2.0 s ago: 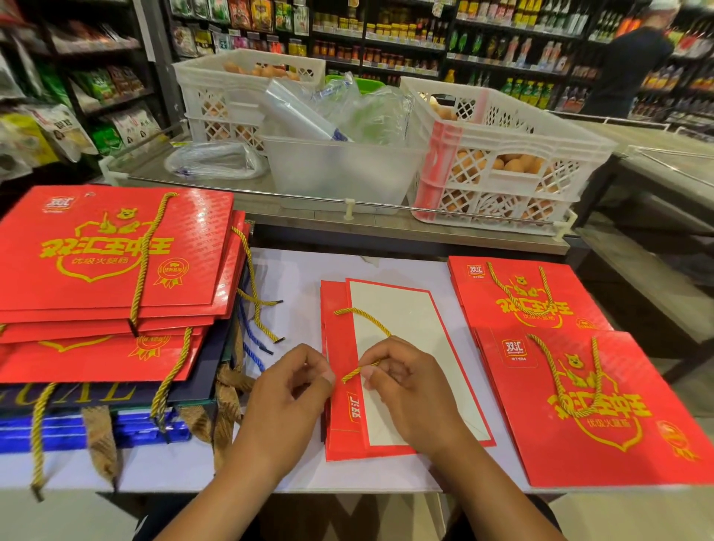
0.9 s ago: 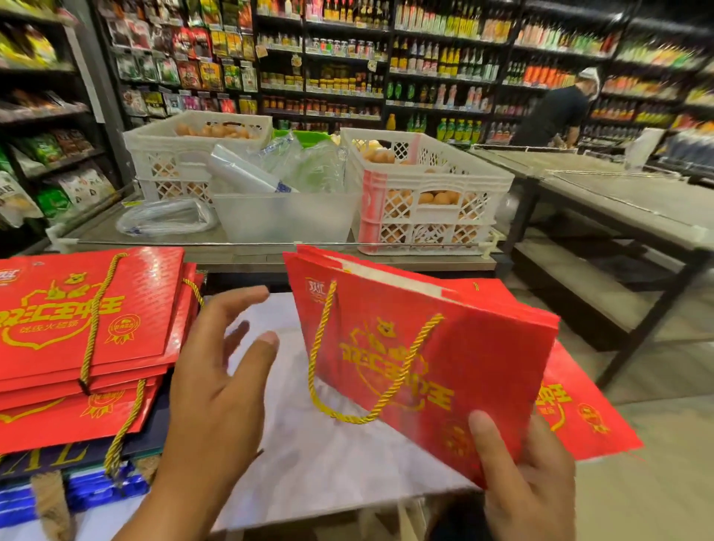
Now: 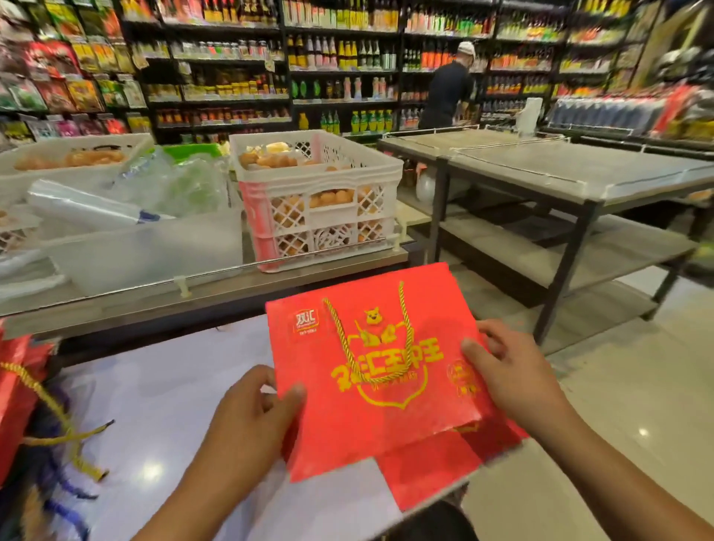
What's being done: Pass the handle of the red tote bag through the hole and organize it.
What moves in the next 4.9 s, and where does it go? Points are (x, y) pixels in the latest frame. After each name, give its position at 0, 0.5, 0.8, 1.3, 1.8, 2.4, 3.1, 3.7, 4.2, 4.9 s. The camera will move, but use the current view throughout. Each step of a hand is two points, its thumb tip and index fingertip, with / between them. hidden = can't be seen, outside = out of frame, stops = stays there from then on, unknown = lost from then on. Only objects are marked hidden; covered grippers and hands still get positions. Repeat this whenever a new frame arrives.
red paper gift bag with yellow rope handles: (377, 363) (406, 285) (403, 272) (374, 279) (353, 278) (268, 378) stops
red paper gift bag with yellow rope handles: outside outside outside outside outside outside outside outside outside (142, 423)
left hand: (302, 384)/(293, 400) (348, 315)/(332, 328) (380, 318)/(368, 297) (386, 329)/(371, 301) (386, 329)/(369, 300) (319, 350)/(319, 317) outside outside outside outside
right hand: (460, 340)/(458, 334) (447, 299)/(451, 305) (410, 312)/(411, 289) (404, 322)/(406, 296) (403, 322)/(405, 296) (399, 330)/(390, 314) outside outside/(18, 411) (66, 401)/(78, 368) (285, 323)/(260, 304)

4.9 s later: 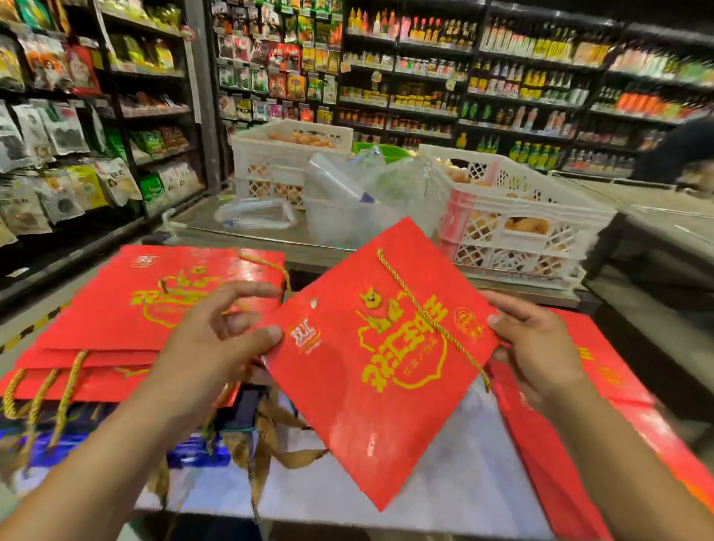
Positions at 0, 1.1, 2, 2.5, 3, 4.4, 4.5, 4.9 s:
red paper gift bag with yellow rope handles: (390, 351) (408, 414) (408, 401) (407, 398) (412, 394) (419, 389) stops
left hand: (285, 335)/(281, 298) (352, 410)/(348, 397) (351, 429)/(342, 417) (366, 405)/(353, 413) (373, 387)/(354, 407) (362, 403)/(371, 396) (362, 401)/(371, 395) (368, 398)/(374, 393)
right hand: (485, 322)/(471, 299) (476, 412)/(479, 423) (423, 413)/(413, 396) (399, 393)/(396, 390) (404, 381)/(404, 382) (390, 402)/(391, 399) (389, 404)/(390, 401) (391, 404)/(390, 405)

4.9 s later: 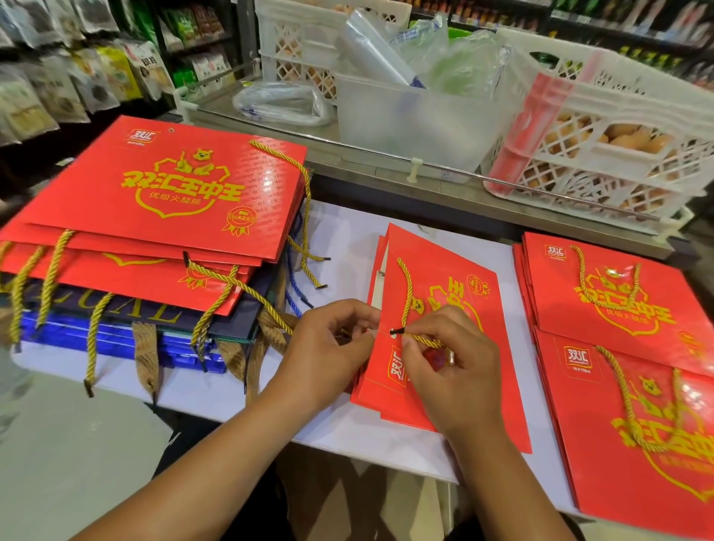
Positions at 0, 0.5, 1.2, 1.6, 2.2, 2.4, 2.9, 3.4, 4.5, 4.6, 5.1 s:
red paper gift bag with yellow rope handles: (446, 328) (446, 326) (444, 329) (439, 327) (434, 354) (430, 370) (546, 295) (514, 358) (445, 354) (446, 354) (449, 346)
left hand: (383, 327)/(390, 322) (388, 335)/(382, 333) (374, 333)/(375, 334) (377, 327)/(381, 324) (359, 327)/(362, 326) (357, 330)/(366, 328) (386, 335)/(398, 341) (368, 317)/(382, 332) (372, 323)/(382, 324) (374, 325)/(380, 323) (364, 319)/(372, 310)
right hand: (409, 337)/(408, 338) (411, 334)/(400, 326) (414, 329)/(412, 327) (431, 320)/(434, 322) (433, 491)/(457, 375) (463, 488)/(453, 409) (657, 409)/(673, 395) (646, 313)/(631, 292) (455, 322)/(447, 324) (454, 332)/(443, 314) (411, 323)/(404, 350)

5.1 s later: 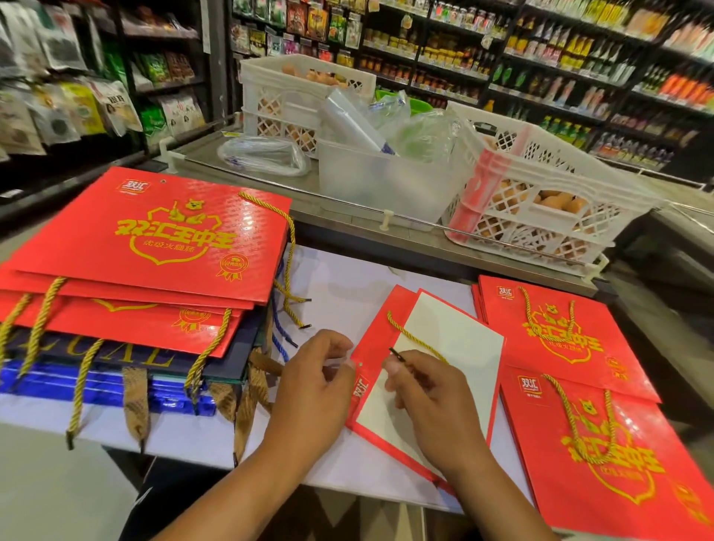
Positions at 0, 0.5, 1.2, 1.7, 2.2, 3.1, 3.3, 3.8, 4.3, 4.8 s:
red paper gift bag with yellow rope handles: (426, 379) (417, 377) (414, 357) (418, 358) (419, 361) (428, 364) (428, 365) (430, 364) (429, 366) (419, 357)
left hand: (350, 357)/(358, 349) (332, 366)/(354, 358) (338, 359)/(351, 340) (347, 356)/(361, 329) (355, 360)/(362, 343) (371, 371)/(377, 340) (371, 369)/(380, 349) (367, 370)/(386, 358) (365, 363)/(387, 356) (358, 358)/(374, 356)
right hand: (393, 360)/(387, 384) (401, 348)/(398, 381) (408, 335)/(399, 340) (390, 354)/(391, 353) (384, 359)/(380, 360) (381, 365)/(382, 363) (382, 363)/(376, 360) (380, 367)/(382, 361) (383, 362)/(386, 362) (386, 361)/(385, 335)

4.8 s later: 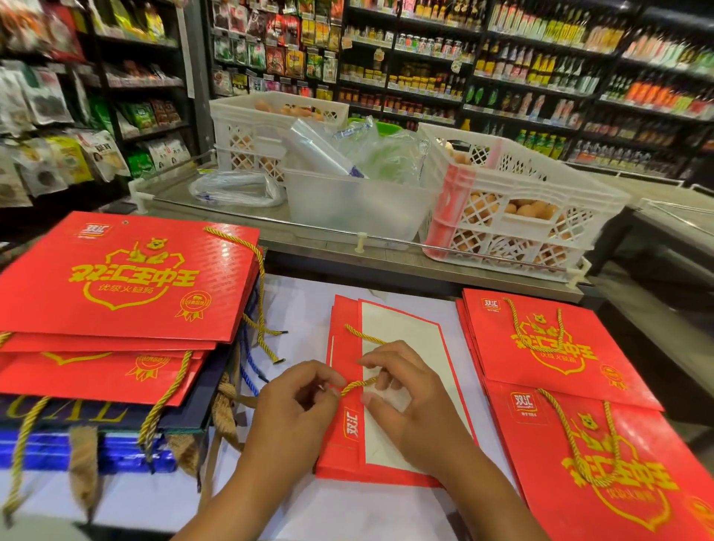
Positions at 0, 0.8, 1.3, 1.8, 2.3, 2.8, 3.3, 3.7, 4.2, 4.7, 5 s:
red paper gift bag with yellow rope handles: (388, 385) (416, 380) (494, 433) (596, 463) (615, 467) (603, 459) (604, 466) (619, 457) stops
red paper gift bag with yellow rope handles: (128, 277) (128, 277) (128, 277) (128, 277) (128, 277) (128, 277) (128, 277) (128, 277) (96, 275) (133, 252) (186, 245)
left hand: (331, 390)/(346, 387) (335, 328)/(364, 315) (394, 398)/(391, 383) (492, 426)/(475, 447) (549, 440)/(522, 429) (598, 466)/(560, 397) (600, 471)/(569, 396) (437, 408)/(434, 381) (11, 288)/outside (56, 306)/(27, 262) (59, 237)/(55, 220)
right hand: (361, 392)/(357, 363) (493, 484)/(478, 418) (617, 500)/(589, 464) outside outside (632, 461)/(638, 414) (628, 460)/(634, 417) (483, 408)/(478, 367) (221, 318)/(228, 317) (244, 326)/(246, 308) (323, 324)/(325, 298)

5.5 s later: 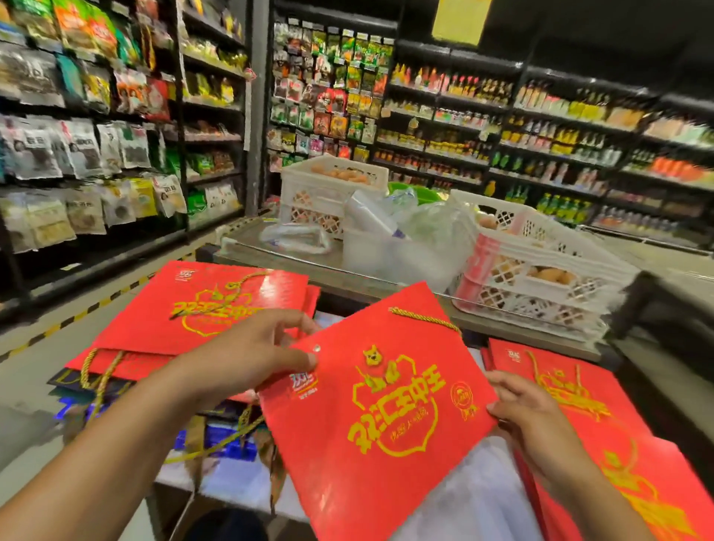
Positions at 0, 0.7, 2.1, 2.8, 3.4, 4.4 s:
red paper gift bag with yellow rope handles: (385, 407) (410, 457) (398, 414) (403, 425) (404, 419) (408, 415)
left hand: (316, 361)/(322, 347) (378, 417)/(371, 416) (376, 405)/(372, 401) (370, 406)/(380, 400) (374, 411)/(380, 403) (357, 411)/(381, 403)
right hand: (485, 411)/(471, 387) (506, 376)/(510, 380) (412, 407)/(423, 363) (410, 403)/(412, 399) stops

